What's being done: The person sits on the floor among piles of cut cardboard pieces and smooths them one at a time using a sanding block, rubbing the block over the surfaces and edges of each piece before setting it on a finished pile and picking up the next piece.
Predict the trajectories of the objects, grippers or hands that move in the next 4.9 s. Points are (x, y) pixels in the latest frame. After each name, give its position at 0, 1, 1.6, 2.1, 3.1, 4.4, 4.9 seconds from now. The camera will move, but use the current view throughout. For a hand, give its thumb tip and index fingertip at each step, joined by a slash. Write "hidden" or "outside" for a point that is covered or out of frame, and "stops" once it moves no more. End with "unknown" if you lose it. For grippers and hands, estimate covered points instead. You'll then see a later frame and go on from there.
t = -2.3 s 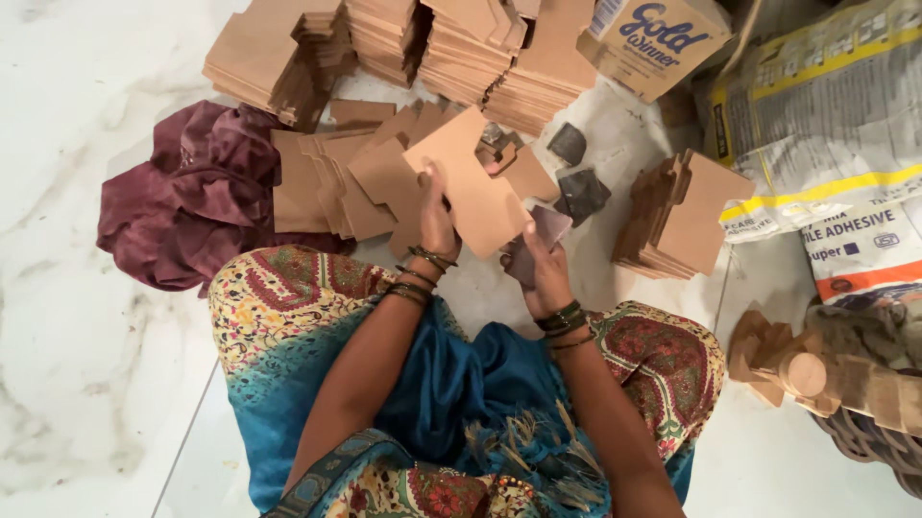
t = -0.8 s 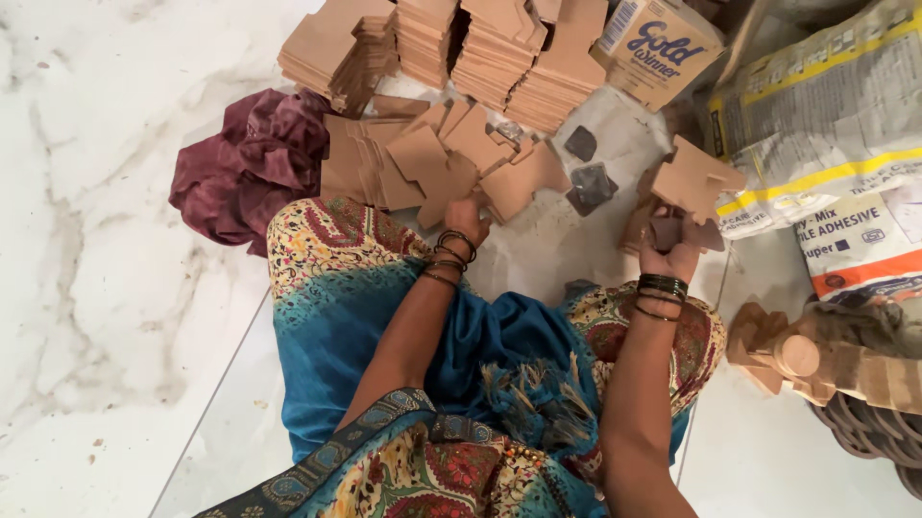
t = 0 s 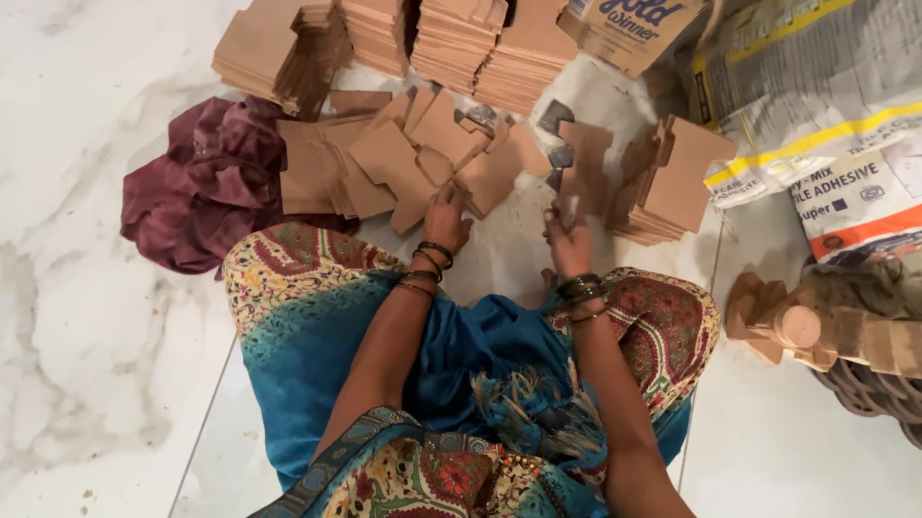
purple-brown sandpaper pad: (566, 211) (607, 184) (740, 227) (563, 186) (587, 184) (459, 224) (516, 180)
notched brown cardboard piece: (583, 165) (627, 117) (691, 170) stops
notched brown cardboard piece: (498, 171) (498, 171) (498, 171) (500, 160) (510, 176) (493, 185) (489, 196)
left hand: (478, 217)/(478, 181) (476, 215)/(475, 182) (471, 204)/(472, 171) (501, 217)/(470, 150) (488, 233)/(484, 178) (419, 201)/(474, 188) (428, 200)/(480, 188)
right hand: (542, 192)/(553, 176) (639, 119)/(616, 118) (726, 190)/(746, 180) (536, 176)/(542, 159) (567, 160)/(577, 149) (471, 244)/(474, 205) (512, 208)/(528, 169)

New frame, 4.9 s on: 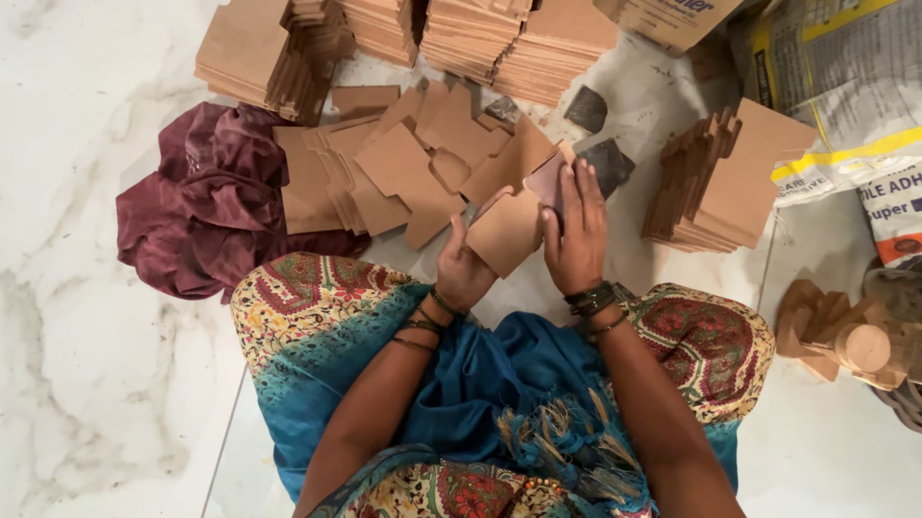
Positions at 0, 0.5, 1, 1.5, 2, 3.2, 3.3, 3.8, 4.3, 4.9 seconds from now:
purple-brown sandpaper pad: (549, 183) (505, 207) (469, 238) (550, 186) (537, 183) (519, 198) (557, 180) (484, 225) (497, 216) (488, 219)
notched brown cardboard piece: (521, 213) (530, 207) (526, 193) (529, 229) (510, 216) (515, 211) (515, 218) (528, 214) (533, 214) (500, 199)
left hand: (449, 210)/(508, 192) (441, 211)/(502, 192) (422, 215)/(493, 185) (455, 217)/(514, 191) (504, 249)/(499, 213) (478, 232)/(485, 216) (475, 232)/(489, 219) (449, 218)/(495, 202) (440, 222)/(508, 212) (407, 211)/(472, 172)
right hand: (543, 214)/(563, 171) (517, 231)/(526, 189) (484, 267)/(484, 228) (544, 221)/(565, 179) (535, 224)/(540, 189) (533, 234)/(534, 194) (551, 223)/(557, 183) (497, 261)/(494, 222) (503, 253)/(501, 215) (493, 267)/(485, 230)

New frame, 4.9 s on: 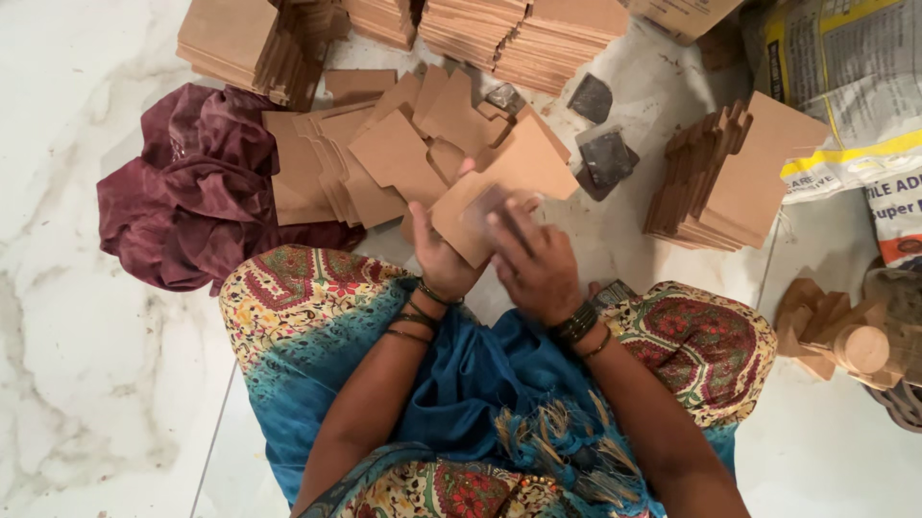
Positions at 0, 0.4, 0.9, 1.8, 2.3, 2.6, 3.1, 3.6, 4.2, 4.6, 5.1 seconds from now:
purple-brown sandpaper pad: (488, 211) (483, 214) (491, 210) (600, 164) (588, 172) (509, 197) (513, 237) (568, 239) (523, 231) (520, 213) (522, 204)
notched brown cardboard piece: (501, 191) (476, 173) (488, 172) (494, 179) (502, 196) (513, 202) (509, 208) (515, 171) (447, 205) (439, 202) (448, 195)
left hand: (405, 202)/(472, 162) (379, 195)/(437, 142) (387, 193)/(446, 150) (395, 193)/(461, 154) (411, 192)/(484, 161) (422, 193)/(500, 167) (497, 221)/(508, 177) (483, 193)/(499, 203) (409, 193)/(465, 165) (386, 198)/(459, 160) (375, 203)/(447, 146)
right hand: (492, 261)/(485, 224) (496, 262)/(482, 228) (504, 253)/(492, 219) (587, 202)/(608, 158) (579, 208)/(602, 164) (514, 241)/(519, 196) (499, 259)/(530, 207) (560, 221)/(554, 203) (536, 250)/(516, 209) (537, 243)/(522, 192) (518, 237)/(522, 188)

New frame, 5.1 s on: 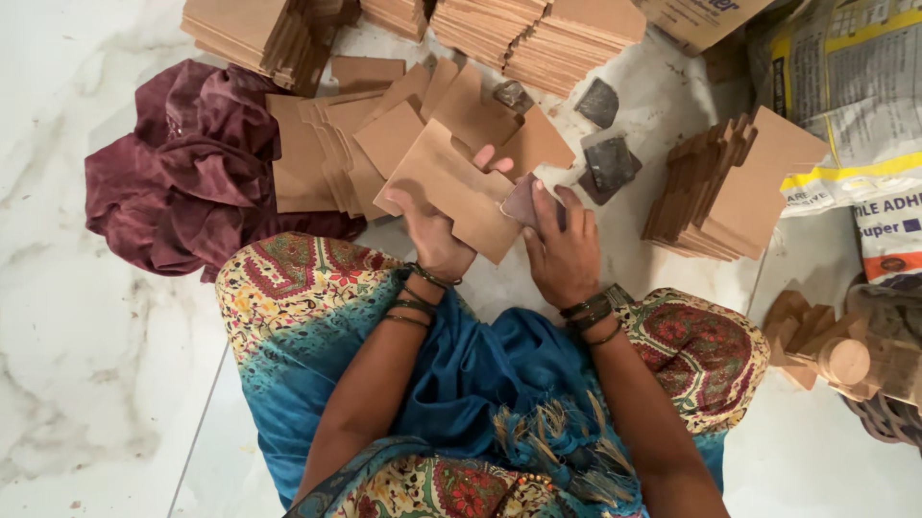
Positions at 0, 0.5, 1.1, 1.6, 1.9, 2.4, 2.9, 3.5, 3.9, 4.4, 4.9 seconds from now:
purple-brown sandpaper pad: (527, 203) (521, 203) (529, 200) (550, 197) (535, 205) (540, 197) (509, 208) (519, 199) (479, 236) (522, 203) (538, 217)
notched brown cardboard piece: (454, 190) (470, 201) (503, 226) (510, 241) (512, 247) (515, 246) (511, 231) (506, 215) (515, 213) (498, 217) (509, 183)
left hand: (380, 193)/(455, 140) (416, 179)/(485, 178) (462, 189)/(502, 180) (514, 230)/(531, 210) (530, 254)/(537, 207) (528, 248)/(535, 214) (483, 209)/(527, 198) (457, 203)/(539, 205) (441, 191)/(524, 181) (486, 221)/(523, 186) (474, 205)/(489, 195)
right hand: (520, 235)/(529, 187) (528, 231)/(534, 187) (533, 228)/(541, 186) (544, 223)/(565, 180) (524, 231)/(550, 186) (531, 226)/(553, 181) (515, 237)/(525, 197) (524, 227)/(531, 190) (483, 264)/(486, 226) (521, 233)/(531, 195) (540, 236)/(545, 203)

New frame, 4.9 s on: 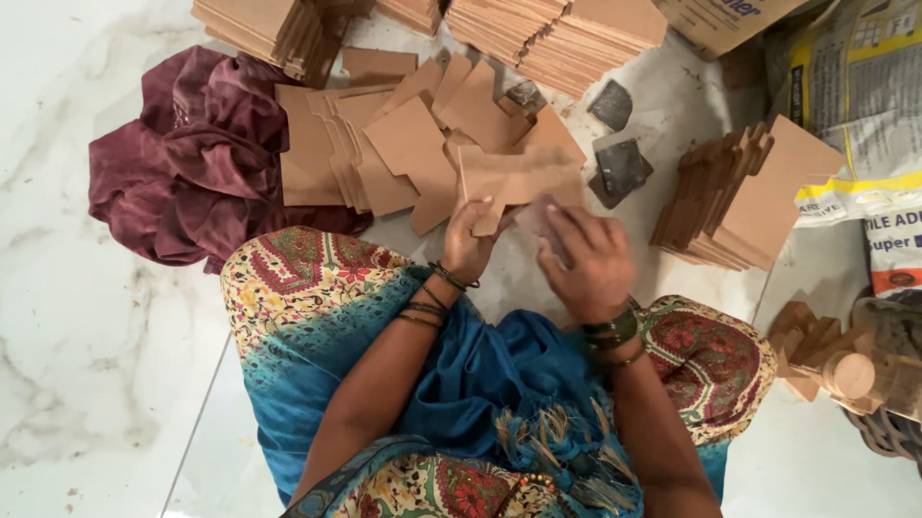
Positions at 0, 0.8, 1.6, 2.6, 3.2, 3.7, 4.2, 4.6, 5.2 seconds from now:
purple-brown sandpaper pad: (547, 219) (565, 198) (602, 178) (606, 171) (652, 190) (532, 245) (542, 231) (526, 219) (668, 193)
notched brown cardboard piece: (519, 183) (527, 167) (532, 168) (556, 180) (560, 186) (502, 182) (465, 161) (434, 155) (474, 153)
left hand: (482, 203)/(497, 194) (483, 208)/(503, 180) (475, 180)/(501, 170) (501, 186)/(521, 176) (498, 182)/(508, 163) (480, 166)/(523, 178) (443, 148)/(483, 130) (409, 141)/(458, 121) (451, 159)/(492, 131)
right hand: (549, 238)/(556, 205) (566, 228)/(581, 191) (593, 208)/(611, 173) (604, 201)/(627, 165) (603, 203)/(610, 185) (541, 253)/(530, 221) (566, 239)/(559, 190) (551, 237)/(540, 185) (725, 221)/(707, 141)

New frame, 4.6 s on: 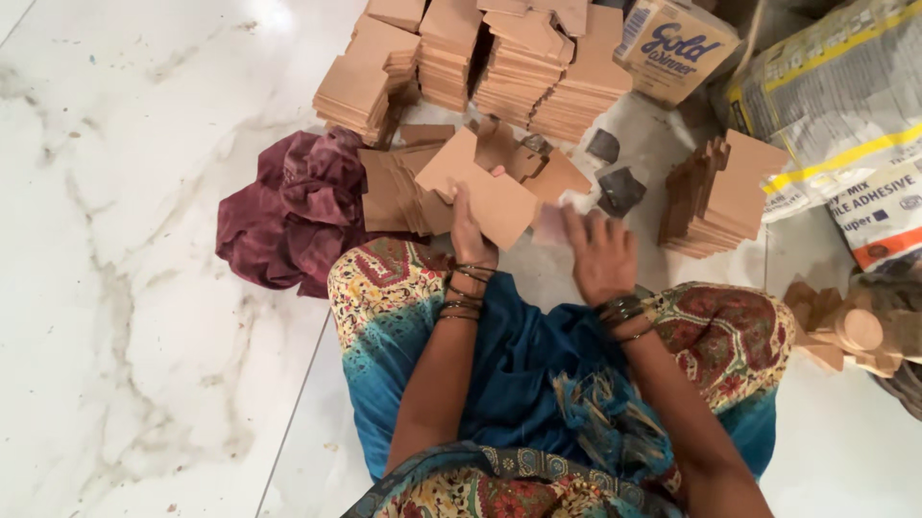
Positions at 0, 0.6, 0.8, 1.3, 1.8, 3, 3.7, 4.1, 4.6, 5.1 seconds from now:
purple-brown sandpaper pad: (555, 224) (657, 169) (716, 128) (558, 190) (541, 171) (548, 203) (541, 154) (534, 182) (529, 198) (536, 192)
notched brown cardboard piece: (477, 187) (511, 176) (525, 173) (517, 175) (511, 196) (533, 218) (530, 202) (532, 199) (542, 208) (551, 219)
left hand: (459, 177)/(493, 162) (496, 179)/(521, 160) (515, 175)/(541, 158) (494, 170)/(522, 171) (477, 182)/(502, 182) (500, 203)/(524, 202) (499, 173)/(521, 186) (499, 181)/(529, 183) (497, 188)/(539, 196) (503, 194)/(544, 199)
right hand: (576, 236)/(562, 195) (701, 181)/(674, 127) (777, 149)/(736, 91) (581, 213)/(549, 177) (553, 204)/(540, 166) (560, 234)/(559, 190) (546, 174)/(544, 129) (544, 199)/(541, 159) (543, 216)/(542, 175) (550, 213)/(549, 172)

